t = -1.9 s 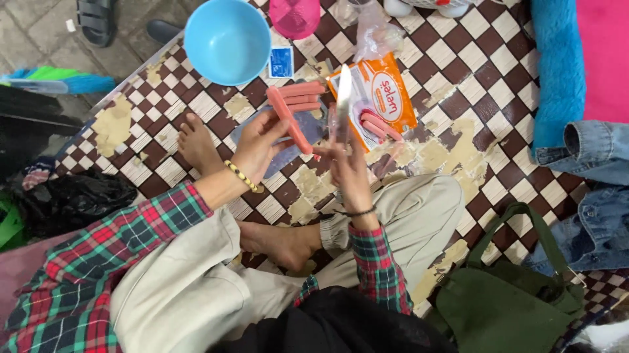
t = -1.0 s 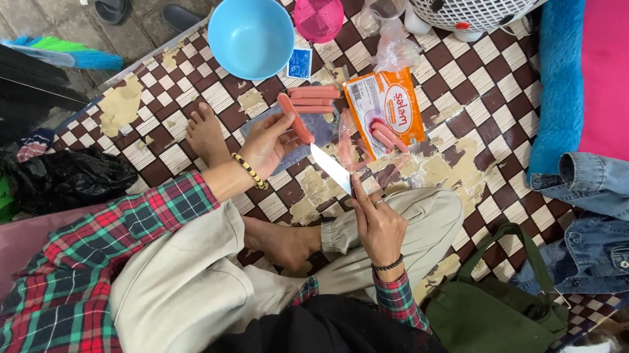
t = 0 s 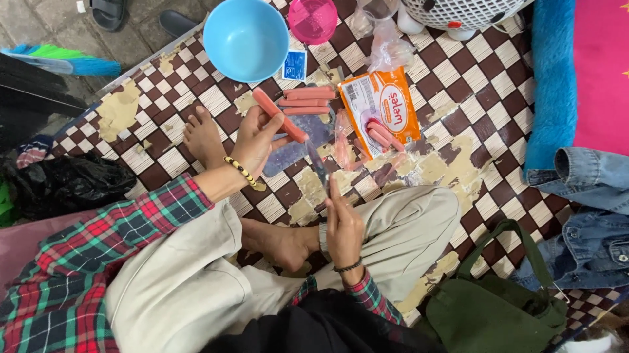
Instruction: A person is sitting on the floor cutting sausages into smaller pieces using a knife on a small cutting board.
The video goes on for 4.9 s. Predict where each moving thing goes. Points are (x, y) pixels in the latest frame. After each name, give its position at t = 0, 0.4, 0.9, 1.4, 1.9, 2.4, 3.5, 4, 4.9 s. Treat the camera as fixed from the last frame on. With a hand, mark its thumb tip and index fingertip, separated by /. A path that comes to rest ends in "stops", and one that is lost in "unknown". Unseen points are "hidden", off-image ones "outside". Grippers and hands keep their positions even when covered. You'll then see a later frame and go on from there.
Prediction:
steel kitchen knife: (320, 173) (345, 147) (313, 131) (315, 129) (317, 138) (331, 132) (300, 136) (321, 123) (378, 101)
pink sausage: (279, 116) (283, 130) (290, 133) (288, 133) (290, 136) (304, 154) (290, 147) (299, 171) (274, 144)
clear plastic sausage casing: hidden hidden hidden hidden hidden (306, 149) (293, 143) (309, 148) (356, 116)
left hand: (281, 113)/(277, 109) (288, 128)/(284, 121) (292, 131)/(292, 121) (291, 132)/(289, 121) (298, 137)/(294, 127) (307, 154)/(312, 130) (294, 134)/(294, 107) (305, 159)/(312, 139) (277, 158)/(278, 140)
right hand: (328, 196)/(328, 177) (330, 167)/(343, 144) (306, 164)/(327, 134) (306, 163)/(329, 134) (314, 165)/(333, 134) (326, 155)/(344, 129) (298, 165)/(314, 136) (317, 151)/(330, 128) (370, 127)/(392, 104)

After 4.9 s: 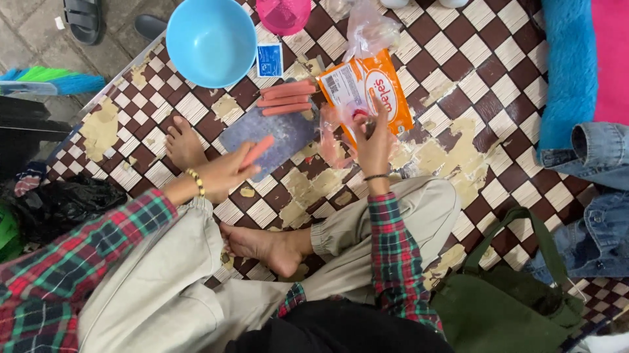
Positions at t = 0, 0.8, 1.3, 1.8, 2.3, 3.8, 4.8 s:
steel kitchen knife: (362, 98) (361, 132) (472, 120) (458, 112) (395, 92) (330, 164) (337, 173)
pink sausage: (254, 154) (297, 95) hidden hidden hidden hidden hidden
pink sausage: hidden hidden hidden (372, 123) (369, 115) (282, 113) (275, 130)
left hand: (257, 169)/(258, 148) (285, 114)/(286, 95) (384, 134)/(383, 131) (371, 125)/(370, 115) (366, 114)/(362, 108) (292, 110)/(302, 100) (281, 133)/(287, 127)
right hand: (355, 127)/(377, 100) (359, 150)/(386, 127) (447, 135)/(468, 130) (441, 130)/(459, 123) (372, 119)/(408, 94) (346, 188)/(355, 157) (362, 198)/(352, 172)

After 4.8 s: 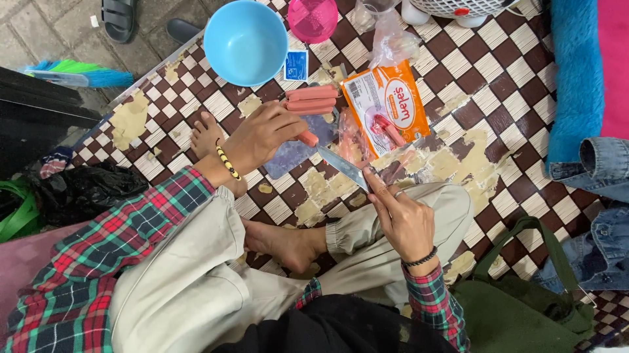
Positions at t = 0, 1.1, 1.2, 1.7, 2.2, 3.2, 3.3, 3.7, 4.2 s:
steel kitchen knife: (349, 171) (354, 134) (355, 125) (333, 146) (338, 133) (272, 149) (268, 147) (270, 145) (299, 144)
pink sausage: (293, 129) (292, 145) (292, 144) (291, 159) (290, 154) (281, 170) (283, 167) (273, 160) (276, 155)
left hand: (298, 133)/(304, 128) (294, 147)/(305, 144) (293, 147)/(304, 143) (293, 165)/(301, 160) (296, 159)/(308, 150) (284, 141)/(294, 167) (278, 139)/(279, 150) (276, 141)/(271, 124) (277, 138)/(274, 123)
right hand: (372, 195)/(363, 170) (356, 159)/(354, 143) (347, 162)/(359, 140) (317, 167)/(335, 133) (320, 171)/(331, 144) (298, 180)/(296, 145) (290, 179)/(289, 145) (292, 181)/(291, 147) (297, 168)/(309, 140)

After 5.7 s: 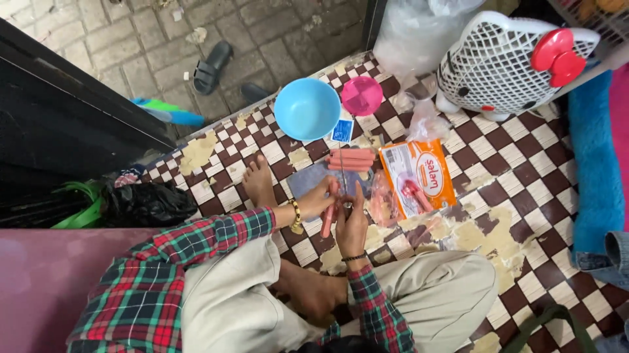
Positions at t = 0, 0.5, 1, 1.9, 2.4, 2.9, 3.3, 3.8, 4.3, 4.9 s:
steel kitchen knife: (343, 179) (356, 178) (355, 185) (452, 174) (457, 173) (455, 173) (456, 172) (453, 172) (453, 172) (458, 174)
pink sausage: (329, 209) (326, 206) (318, 221) (320, 177) (342, 167) hidden hidden hidden hidden hidden
clear plastic sausage casing: (334, 194) (335, 194) (342, 202) (424, 214) (426, 208) (423, 220) (423, 220) (423, 220) (423, 220) hidden
left hand: (340, 193)/(340, 187) (338, 193)/(342, 178) (346, 213)/(339, 201) (318, 185)/(315, 180) (335, 173)/(332, 159) (331, 193)/(335, 177) (331, 194)/(332, 180) (333, 189)/(337, 187) (334, 194)/(341, 183) (339, 192)/(346, 170)
right hand: (341, 207)/(360, 184) (330, 209)/(371, 178) (342, 207)/(367, 178) (430, 189)/(460, 172) (438, 192)/(472, 179) (438, 192)/(471, 177) (439, 191)/(473, 176) (439, 193)/(471, 177) (438, 193)/(470, 178) (442, 193)/(474, 181)

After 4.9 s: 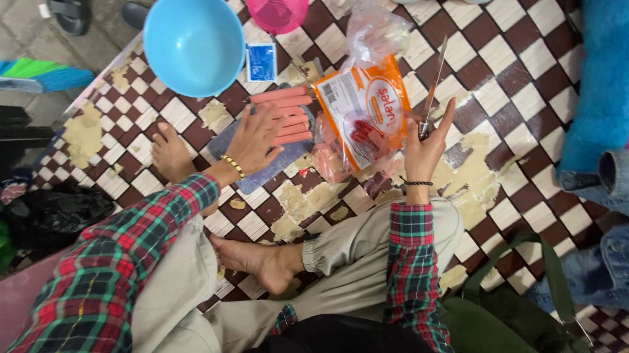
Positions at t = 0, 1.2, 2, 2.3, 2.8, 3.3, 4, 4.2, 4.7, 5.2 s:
steel kitchen knife: (432, 92) (454, 95) (461, 103) (383, 130) (328, 138) (366, 129) (394, 126) (398, 124) (421, 127) (410, 127)
bunch of peeled pink sausages: (283, 115) (283, 114) (283, 114) (283, 114) (282, 112) (285, 111) (290, 117) (289, 119) (384, 101) (381, 108)
left hand: (283, 144)/(282, 114) (359, 169)/(379, 162) (328, 181)/(350, 179) (260, 137)/(274, 120) (283, 105)/(268, 82) (285, 133)/(303, 80) (286, 134)/(282, 104) (288, 139)/(279, 107) (368, 114)/(375, 77) (375, 123)/(376, 89)
right hand: (411, 123)/(455, 100) (426, 119)/(467, 98) (437, 126)/(480, 115) (375, 157)/(408, 132) (329, 167)/(345, 145) (361, 163)/(388, 139) (383, 160)/(414, 142) (386, 160)/(417, 142) (397, 158)/(426, 144) (390, 158)/(418, 142)

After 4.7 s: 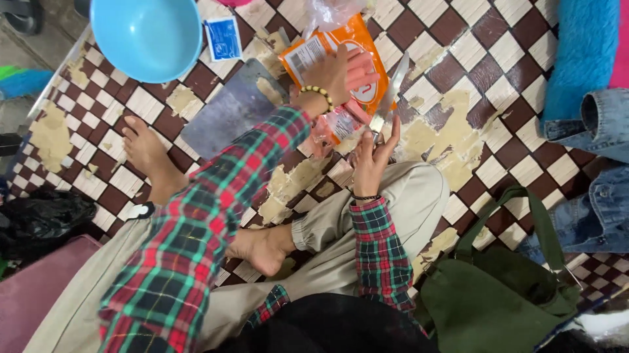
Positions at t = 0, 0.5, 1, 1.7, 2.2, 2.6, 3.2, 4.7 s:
steel kitchen knife: (388, 98) (379, 100) (368, 106) (242, 118) (245, 114) (243, 113) (240, 114) (228, 129)
bunch of peeled pink sausages: (351, 76) (347, 83) (336, 93) stops
pink sausage: hidden hidden (324, 71) (248, 114) (252, 117) (250, 116) (250, 116) (244, 120)
left hand: (338, 92)/(341, 52) (345, 99)/(342, 63) (301, 81)/(303, 72) (242, 135)/(233, 117) (238, 140)/(236, 120) (233, 138)/(234, 119) (232, 137)/(234, 118) (235, 142)/(228, 124)
right hand: (368, 133)/(396, 115) (362, 133)/(389, 115) (354, 137)/(355, 135) (260, 148)/(273, 151) (256, 144)/(272, 146) (256, 144)/(271, 147) (253, 143)/(267, 146) (244, 158)/(261, 159)

